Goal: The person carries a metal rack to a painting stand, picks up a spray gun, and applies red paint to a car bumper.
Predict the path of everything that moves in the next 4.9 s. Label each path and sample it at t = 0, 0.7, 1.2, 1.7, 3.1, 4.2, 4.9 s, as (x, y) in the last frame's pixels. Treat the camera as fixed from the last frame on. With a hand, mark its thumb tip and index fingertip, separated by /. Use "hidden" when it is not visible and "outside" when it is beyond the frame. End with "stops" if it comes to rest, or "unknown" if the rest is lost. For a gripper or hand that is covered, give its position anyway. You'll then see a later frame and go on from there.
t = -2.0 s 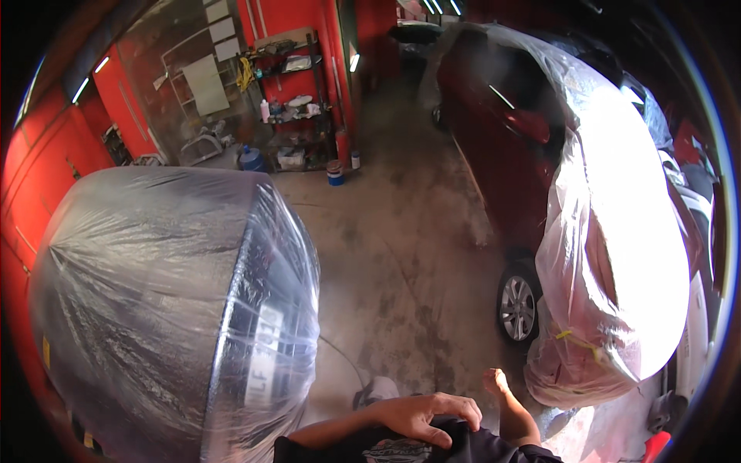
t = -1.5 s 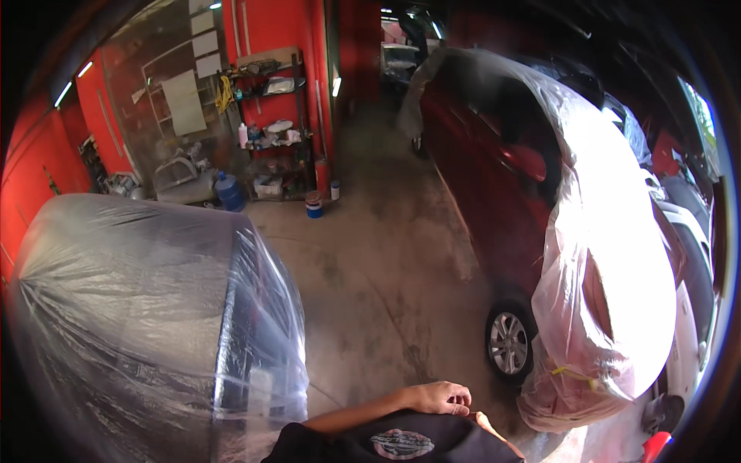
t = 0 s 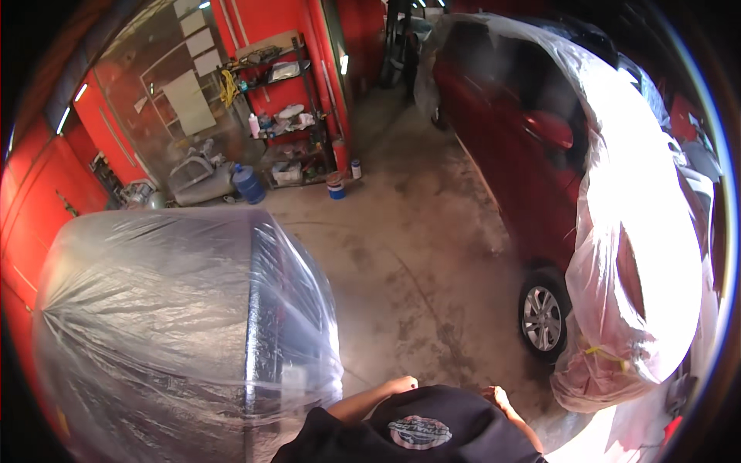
left hand: (416, 391)/(414, 391) (424, 400)/(418, 400) (435, 409)/(428, 411) (472, 436)/(468, 430) outside/(591, 459) unknown
right hand: (484, 392)/(482, 396) (486, 421)/(484, 418) (493, 445)/(492, 439) outside outside unknown

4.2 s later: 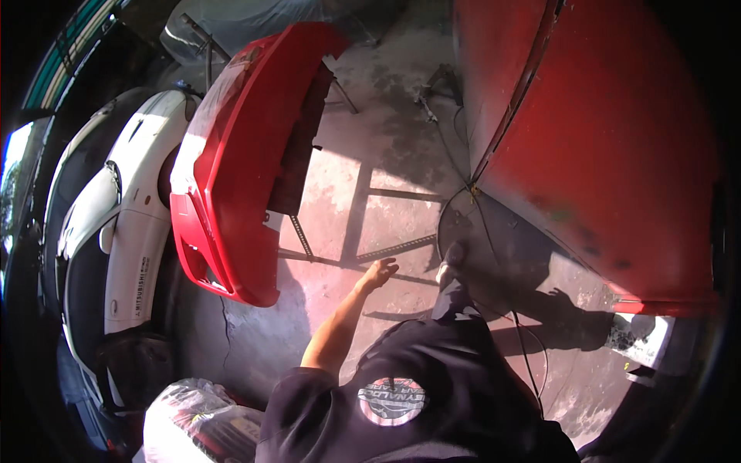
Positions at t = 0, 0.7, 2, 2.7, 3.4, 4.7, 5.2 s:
metal spray gun with paint cup: (426, 102) (426, 102) (421, 99) outside outside outside outside
black air hose: (486, 231) (486, 231) (440, 135) (405, 11) outside outside outside
left hand: (393, 270)/(396, 266) (400, 168)/(387, 167) (391, 118)/(377, 117) (377, 58)/(375, 62) (372, 37)/(373, 41) (351, 4)/(347, 10) outside/(319, 6)
right hand: (484, 344)/(482, 339) (456, 129)/(452, 128) (420, 106)/(422, 105) outside outside outside outside

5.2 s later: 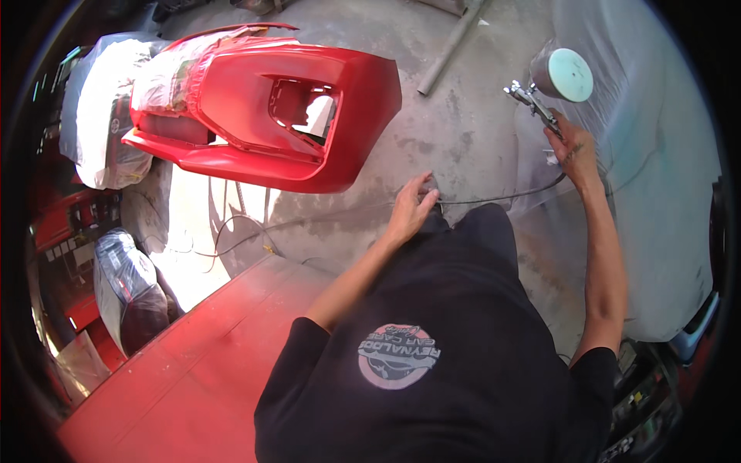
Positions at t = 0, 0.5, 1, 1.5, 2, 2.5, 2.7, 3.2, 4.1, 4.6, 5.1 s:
metal spray gun with paint cup: (545, 102) (446, 152) (483, 159) (504, 148) (483, 126) (458, 137) (456, 136) (466, 129) (454, 143) (458, 148) (457, 152)
black air hose: (469, 201) (458, 149) (435, 138) (436, 159) (426, 175) (426, 179) (429, 182) (438, 185) (417, 220) (404, 232) (412, 229)
left hand: (438, 195)/(428, 172) (472, 162)/(416, 124) (510, 168)/(481, 119) (458, 284)/(456, 262) (477, 310)/(473, 307) (462, 235)/(461, 229) (455, 196)/(453, 189) (465, 193)/(464, 188) (473, 202)/(474, 196) (468, 201)/(469, 196) (464, 192)/(465, 181)
right hand: (548, 131)/(549, 110) (466, 184)/(455, 167) (488, 196)/(482, 169) (501, 168)/(503, 154) (485, 146)/(486, 128) (464, 153)/(463, 144) (464, 153)/(462, 144) (470, 145)/(468, 137) (451, 157)/(446, 155) (456, 165)/(456, 167) (455, 171)/(454, 172)

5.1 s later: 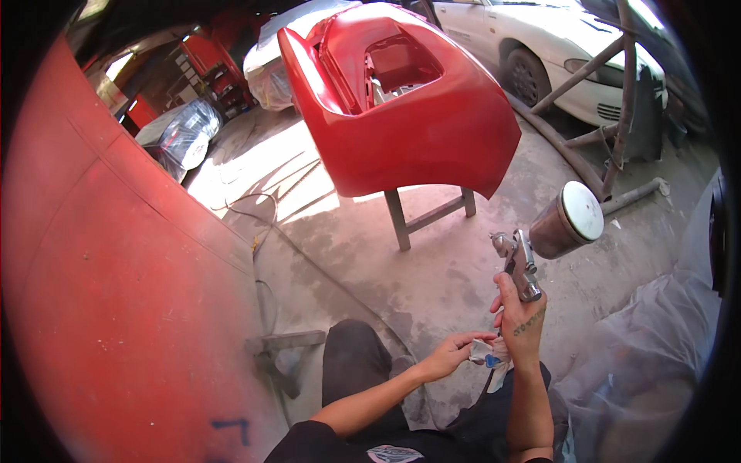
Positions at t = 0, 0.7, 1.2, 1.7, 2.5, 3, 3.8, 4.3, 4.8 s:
metal spray gun with paint cup: (529, 248) (614, 219) (554, 279) (518, 294) (479, 289) (475, 300) (498, 307) (489, 306) (495, 308)
black air hose: (365, 307) (422, 340) (400, 347) (369, 327) (354, 311) (361, 305) (373, 306) stops
left hand: (478, 351)/(492, 342) (435, 404)/(434, 399) (418, 399)/(423, 395) (450, 365)/(459, 360) (437, 329)/(450, 331) (443, 328)/(452, 331) (454, 349)/(462, 350) stops
right hand: (506, 276)/(501, 284) (590, 235)/(576, 246) (530, 303)/(526, 302) (491, 311)/(490, 314) (459, 294)/(460, 298) (448, 308)/(448, 310) (475, 315)/(471, 318) (466, 315)/(462, 316) (470, 316)/(467, 320)

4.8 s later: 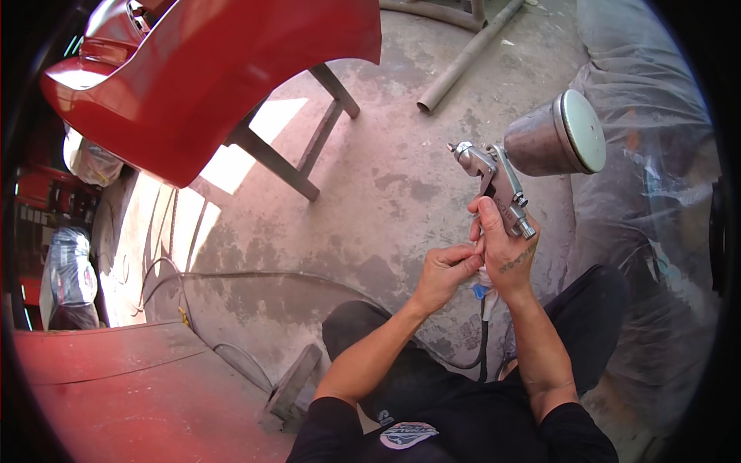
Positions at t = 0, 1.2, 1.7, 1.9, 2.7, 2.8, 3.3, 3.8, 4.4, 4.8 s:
metal spray gun with paint cup: (505, 169) (510, 152) (464, 216) (429, 235) (445, 165) (432, 187) (379, 275) (554, 100) (427, 264) (476, 214)
black air hose: (342, 287) (349, 287) (342, 286) (323, 301) (333, 301) (321, 300) (319, 297) (348, 298) (327, 300) (347, 297)
left hand: (479, 260)/(485, 255) (467, 257)/(468, 248) (458, 272)/(459, 262) (465, 305)/(467, 295) (448, 388)/(453, 383) (446, 382)/(448, 377) (434, 338)/(429, 327) (435, 326)/(439, 303) (436, 299)/(431, 284) (434, 317)/(434, 299)
right hand: (483, 202)/(478, 210) (478, 192)/(471, 194) (444, 255)/(443, 236) (414, 290)/(409, 258) (422, 194)/(425, 196) (412, 219)/(415, 217) (362, 350)/(374, 293) (533, 126)/(522, 141) (444, 320)/(436, 272) (483, 292)/(471, 240)

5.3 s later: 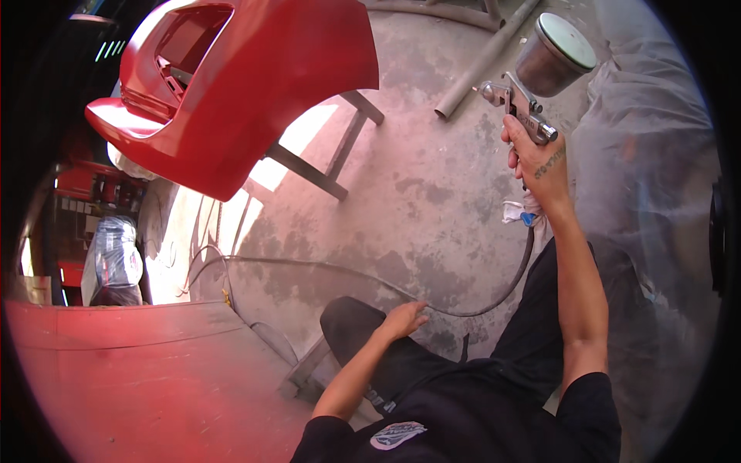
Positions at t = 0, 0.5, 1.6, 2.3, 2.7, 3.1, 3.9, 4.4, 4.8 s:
metal spray gun with paint cup: (523, 93) (516, 66) (415, 126) (460, 54) (276, 190) outside (205, 47) outside outside
black air hose: (382, 281) (427, 243) (383, 275) (366, 298) (354, 320) (401, 280) (172, 273) (91, 281) (80, 260)
left hand: (425, 320)/(424, 304) (419, 333)/(415, 318) (365, 329)/(357, 319) (363, 330)/(358, 323) (369, 325)/(363, 317) (362, 331)/(356, 324) (376, 339)/(375, 331) (364, 404)/(339, 366) (282, 364)/(272, 297)
right hand: (506, 124)/(505, 137) (510, 92)/(512, 111) (433, 195)/(423, 174) (465, 102)/(469, 116) (329, 263)/(308, 229) outside/(479, 19) (199, 113)/(221, 109) outside (114, 34)/(134, 34)

